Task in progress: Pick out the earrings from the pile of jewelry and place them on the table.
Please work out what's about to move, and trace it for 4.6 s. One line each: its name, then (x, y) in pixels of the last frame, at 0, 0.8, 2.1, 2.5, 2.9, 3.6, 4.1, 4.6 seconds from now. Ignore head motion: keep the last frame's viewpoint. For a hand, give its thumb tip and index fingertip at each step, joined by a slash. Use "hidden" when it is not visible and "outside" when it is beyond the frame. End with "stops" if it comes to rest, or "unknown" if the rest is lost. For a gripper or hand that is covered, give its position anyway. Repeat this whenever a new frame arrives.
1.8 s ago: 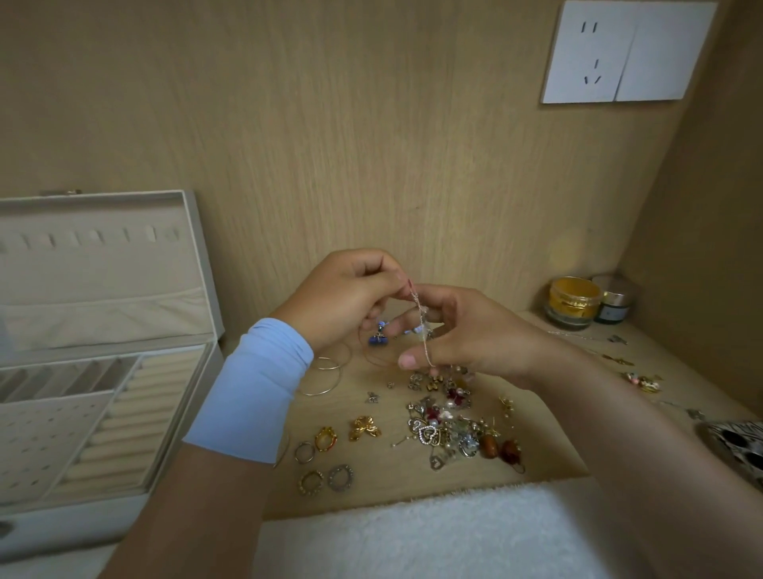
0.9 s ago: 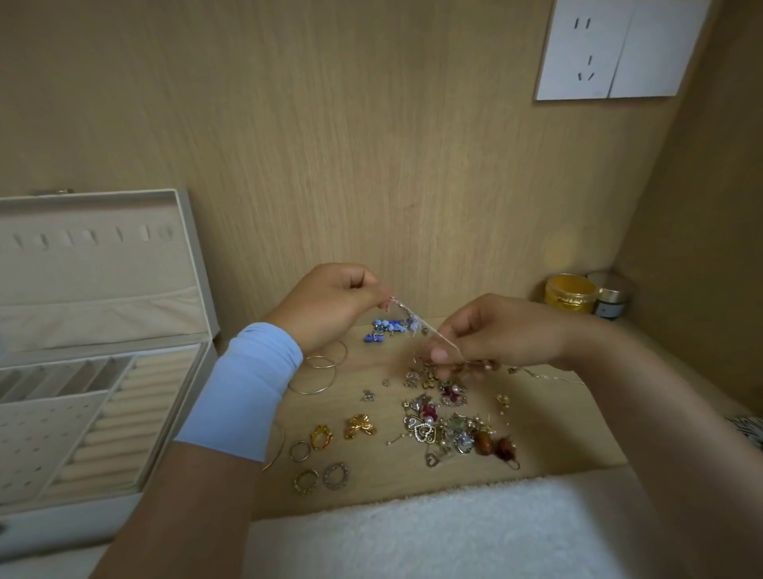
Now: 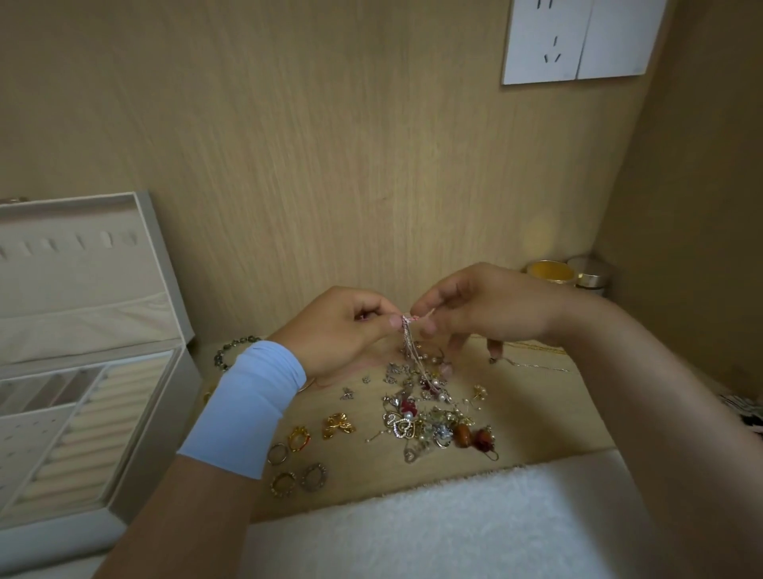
pink cord necklace tangled with silver charms: (411, 349) (409, 340) (385, 332) (386, 337) (384, 334) (380, 338) stops
left hand: (400, 319)/(408, 327) (396, 311)/(399, 316) (391, 304)/(395, 304) (392, 308)/(396, 309) (386, 297)/(391, 301) (374, 301)/(382, 308) (382, 298)/(384, 298) (387, 301)/(387, 306)
right hand: (426, 330)/(418, 327) (395, 303)/(399, 300) (397, 305)/(393, 309) (405, 297)/(399, 307) (398, 278)/(392, 304) (395, 303)/(386, 307) (387, 301)/(382, 306) (386, 295)/(387, 304)

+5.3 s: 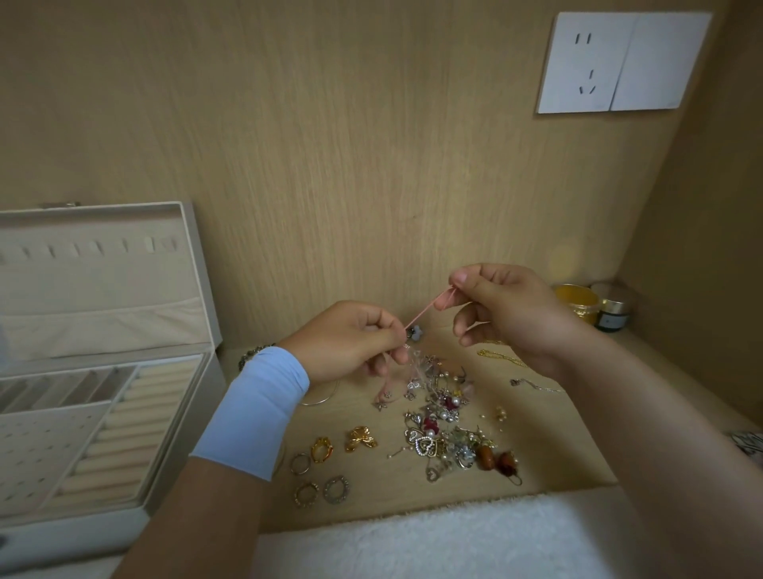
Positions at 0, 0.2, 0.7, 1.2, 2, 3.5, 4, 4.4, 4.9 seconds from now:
pink cord necklace tangled with silver charms: (412, 340) (416, 345) (411, 372) (406, 365) (409, 340) (394, 333) (398, 320) (393, 328) (397, 323)
thin silver chain bracelet: hidden hidden hidden hidden hidden hidden hidden (419, 327) (430, 311)
left hand: (404, 336)/(406, 344) (398, 330)/(400, 340) (408, 347)/(414, 349) (385, 337)/(395, 340) (400, 355)/(418, 331) (394, 305)/(404, 305) (381, 271)/(389, 268) (376, 277)/(380, 278) (377, 282)/(387, 285)
right hand: (453, 276)/(444, 293) (462, 302)/(452, 313) (421, 337)/(420, 344) (449, 303)/(452, 311) (448, 266)/(443, 286) (462, 278)/(450, 289) (402, 334)/(407, 306) (427, 330)/(417, 323) (450, 304)/(446, 308)

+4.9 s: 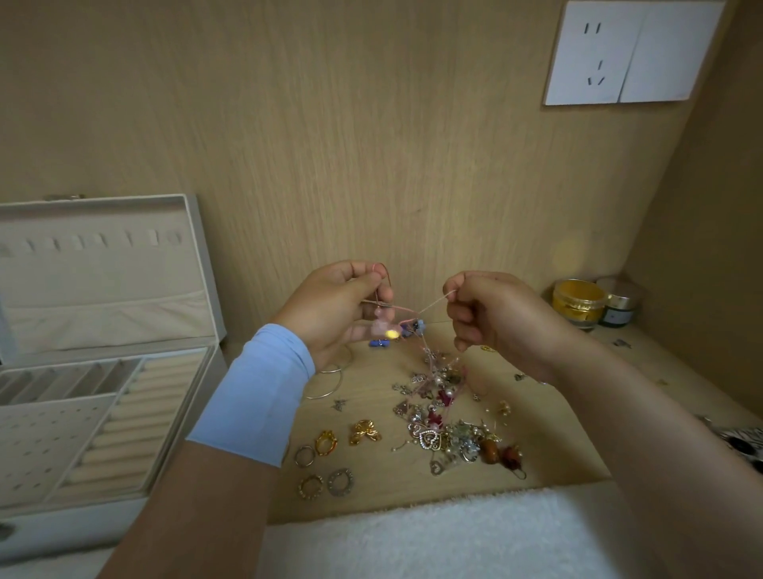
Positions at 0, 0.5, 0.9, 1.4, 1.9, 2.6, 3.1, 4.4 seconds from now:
pink cord necklace tangled with silver charms: (401, 316) (412, 299) (413, 297) (391, 321) (388, 306) (393, 308) (400, 317) (451, 358)
thin silver chain bracelet: (434, 304) (436, 338) (447, 330) (462, 319) hidden hidden hidden hidden
left hand: (381, 276)/(391, 278) (384, 262)/(390, 260) (383, 244)/(397, 250) (373, 324)/(399, 290) (365, 238)/(362, 247) (359, 301)/(349, 323) (384, 299)/(386, 327) (432, 281)/(436, 275)
right hand: (454, 298)/(450, 302) (440, 308)/(434, 315) (440, 339)/(439, 348) (433, 289)/(439, 314) (439, 341)/(441, 350) (448, 303)/(439, 321) (441, 278)/(427, 297) (422, 303)/(423, 331)

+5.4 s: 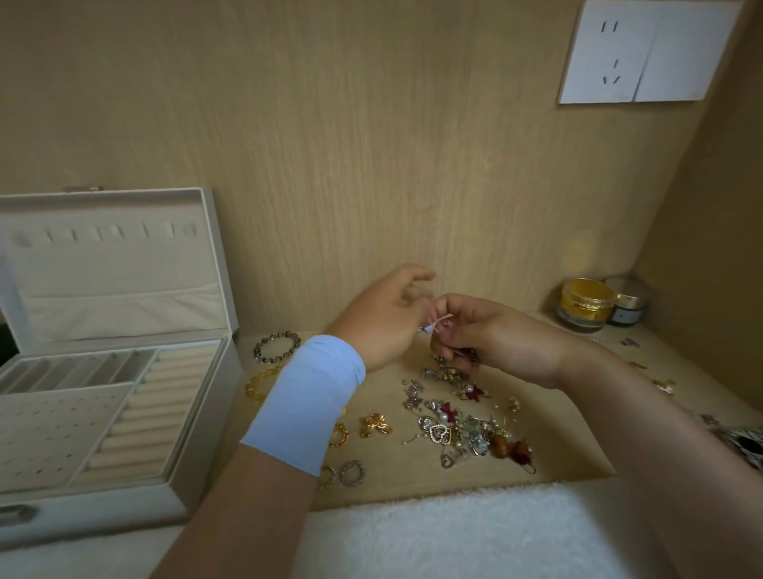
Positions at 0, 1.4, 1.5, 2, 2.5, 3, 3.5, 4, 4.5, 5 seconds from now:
pink cord necklace tangled with silver charms: (439, 325) (418, 325) (417, 326) (424, 327) (425, 326) (424, 320) (400, 310) (365, 297) (402, 317) (448, 407)
thin silver chain bracelet: hidden hidden hidden hidden (456, 334) (451, 329) (435, 309) (499, 361) (494, 364) (492, 349)
left hand: (428, 294)/(437, 273) (391, 295)/(406, 311) (391, 290)/(402, 307) (396, 298)/(408, 313) (418, 312)/(422, 327) (406, 310)/(412, 323) (385, 297)/(391, 312) (352, 274)/(356, 290) (390, 293)/(393, 312) (456, 332)/(459, 325)
right hand: (438, 337)/(421, 331) (430, 327)/(428, 327) (430, 327)/(425, 329) (429, 316)/(426, 320) (437, 300)/(437, 313) (437, 298)/(460, 326) (448, 313)/(436, 313) (453, 329)/(442, 326) (487, 336)/(445, 330) (510, 307)/(458, 292)

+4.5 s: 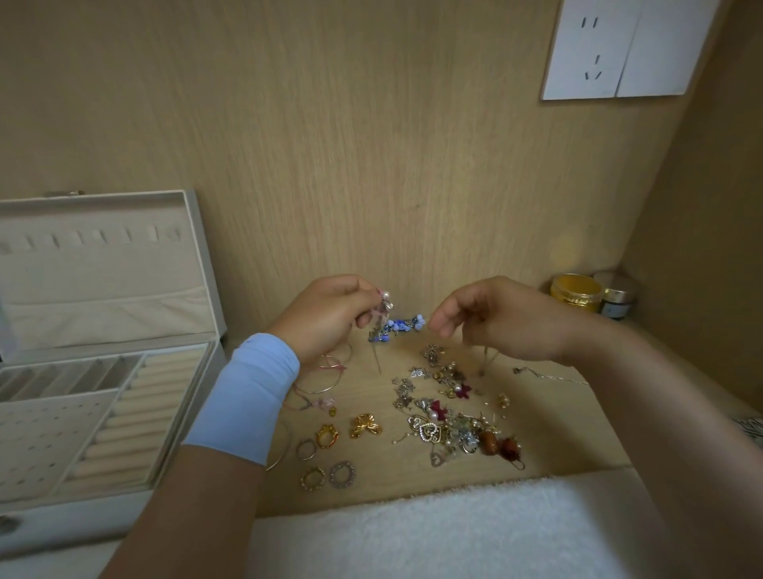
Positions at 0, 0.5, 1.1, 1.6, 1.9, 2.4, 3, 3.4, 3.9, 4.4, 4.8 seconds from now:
pink cord necklace tangled with silver charms: (381, 316) (429, 406) (429, 406) (429, 406) (429, 406) (429, 406) (429, 406) (429, 406) (429, 406) (429, 406) (403, 393)
thin silver chain bracelet: (486, 361) (485, 346) (465, 322) (481, 286) (537, 309) (568, 396) (544, 398) stops
left hand: (377, 293)/(381, 311) (444, 330)/(448, 323) (445, 288)/(448, 301) (434, 278)/(453, 286) (495, 326)/(498, 333) (567, 395)/(565, 399) (540, 371)/(548, 373) (566, 411)/(564, 402) (464, 350)/(470, 360) (416, 391)/(409, 383) (408, 373)/(406, 383)
right hand: (475, 334)/(433, 329) (497, 304)/(444, 291) (461, 316)/(443, 280) (545, 274)/(535, 298) (632, 292)/(632, 316) (720, 382)/(745, 399) (636, 376)/(647, 385) (670, 422)/(669, 413) (510, 350)/(492, 349) (448, 341)/(430, 343) (426, 378)/(409, 370)

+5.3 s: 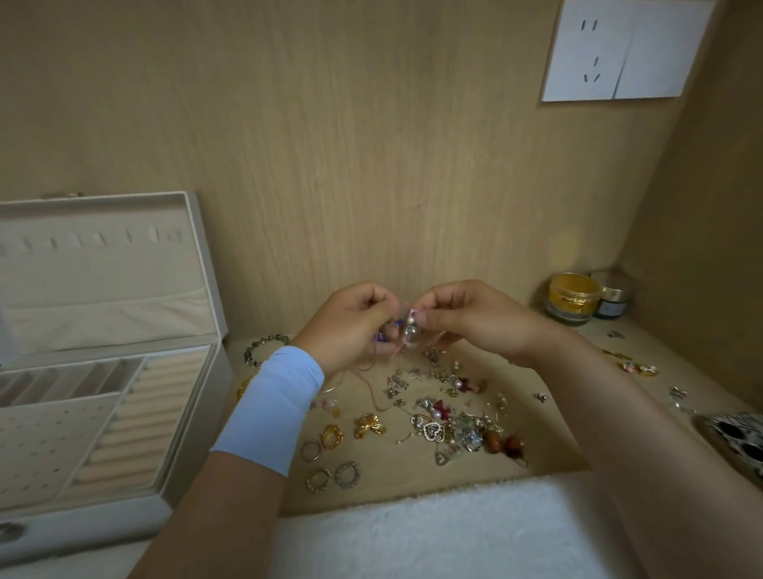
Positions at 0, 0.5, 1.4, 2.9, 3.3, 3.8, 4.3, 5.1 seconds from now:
pink cord necklace tangled with silver charms: (405, 334) (405, 332) (388, 324) (387, 315) (384, 319) (381, 314) (387, 302) (388, 311)
left hand: (394, 305)/(399, 317) (403, 322)/(408, 319) (391, 314)/(404, 318) (395, 312)/(399, 315) (388, 301)/(397, 312) (390, 289)/(394, 312) (390, 303)/(397, 300) (366, 310)/(382, 314)
right hand: (415, 318)/(408, 323) (405, 313)/(400, 324) (410, 296)/(414, 302) (407, 316)/(400, 305) (410, 307)/(403, 308) (406, 307)/(400, 299) (416, 296)/(403, 288) (417, 310)/(406, 288)

